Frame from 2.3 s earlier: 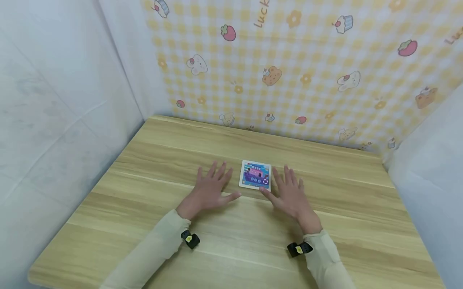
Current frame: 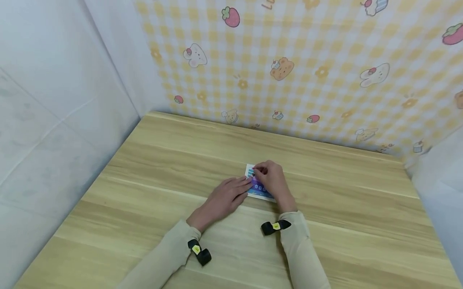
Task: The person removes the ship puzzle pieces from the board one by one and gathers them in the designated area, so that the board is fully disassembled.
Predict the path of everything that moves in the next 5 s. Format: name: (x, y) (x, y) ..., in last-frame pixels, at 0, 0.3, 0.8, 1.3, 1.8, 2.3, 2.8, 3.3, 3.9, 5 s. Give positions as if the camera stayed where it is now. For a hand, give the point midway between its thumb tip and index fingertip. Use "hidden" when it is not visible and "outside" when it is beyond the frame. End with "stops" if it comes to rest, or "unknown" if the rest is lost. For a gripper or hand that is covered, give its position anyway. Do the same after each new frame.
teal and white striped corner puzzle piece: (251, 172) (251, 172) (251, 172) (251, 172) (252, 172) (252, 172) (263, 173) (291, 183) (292, 184) (295, 185)
right hand: (252, 171) (252, 170) (251, 170) (252, 168) (252, 168) (253, 168) (266, 169) (291, 180) (293, 182) (283, 169)

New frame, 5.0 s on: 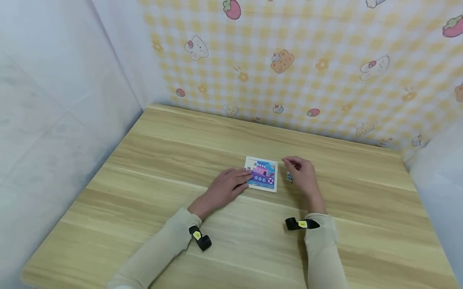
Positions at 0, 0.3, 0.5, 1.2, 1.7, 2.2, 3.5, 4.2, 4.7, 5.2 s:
blue puzzle piece with ship windows: (261, 165) (261, 165) (261, 165) (261, 165) (259, 164) (261, 164) (269, 160) (309, 179) stops
right hand: (282, 160) (260, 158) (256, 161) (254, 165) (254, 166) (256, 165) (269, 160) (311, 177) stops

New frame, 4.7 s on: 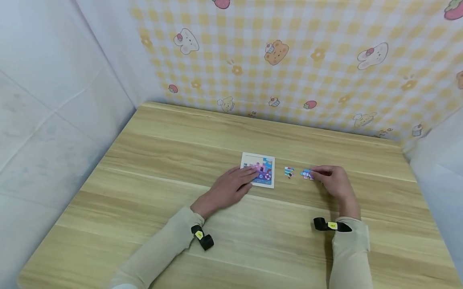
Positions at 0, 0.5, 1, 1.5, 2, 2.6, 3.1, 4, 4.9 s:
light blue sky corner puzzle piece: (268, 163) (268, 163) (268, 163) (268, 163) (268, 163) (266, 163) (267, 163) (267, 161) (317, 167)
right hand: (311, 172) (310, 172) (309, 172) (306, 164) (269, 162) (263, 165) (263, 167) (264, 162) (316, 167)

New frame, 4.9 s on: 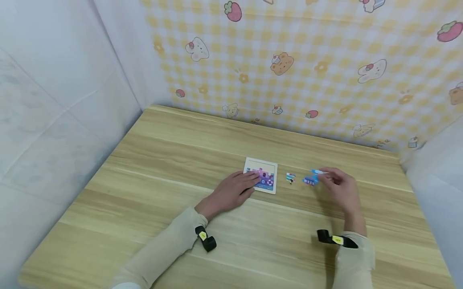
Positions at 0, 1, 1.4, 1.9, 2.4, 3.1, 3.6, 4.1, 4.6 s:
light blue sky corner puzzle piece: (318, 173) (333, 188) stops
right hand: (318, 174) (334, 186) (337, 183) (338, 184) (307, 174) (250, 168) (250, 172) stops

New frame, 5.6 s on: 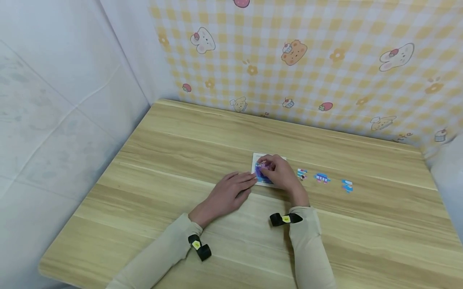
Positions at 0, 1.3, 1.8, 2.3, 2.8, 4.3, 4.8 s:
purple ship bow puzzle piece: (260, 169) (261, 170) (261, 170) (262, 167) (285, 172) (304, 190) (304, 190)
right hand: (257, 166) (259, 169) (259, 171) (259, 165) (286, 171) (307, 185) (285, 167)

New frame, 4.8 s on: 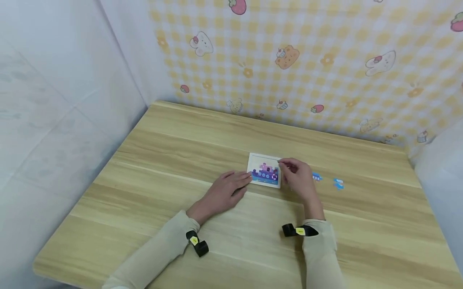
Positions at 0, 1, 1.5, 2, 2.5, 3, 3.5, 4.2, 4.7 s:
pink and purple ship cabin puzzle piece: (264, 170) (264, 170) (264, 169) (264, 167) (265, 166) (265, 166) (291, 165) (315, 191) (315, 190)
right hand: (278, 164) (263, 165) (263, 164) (264, 164) (265, 163) (265, 164) (292, 162) (317, 187) (318, 189)

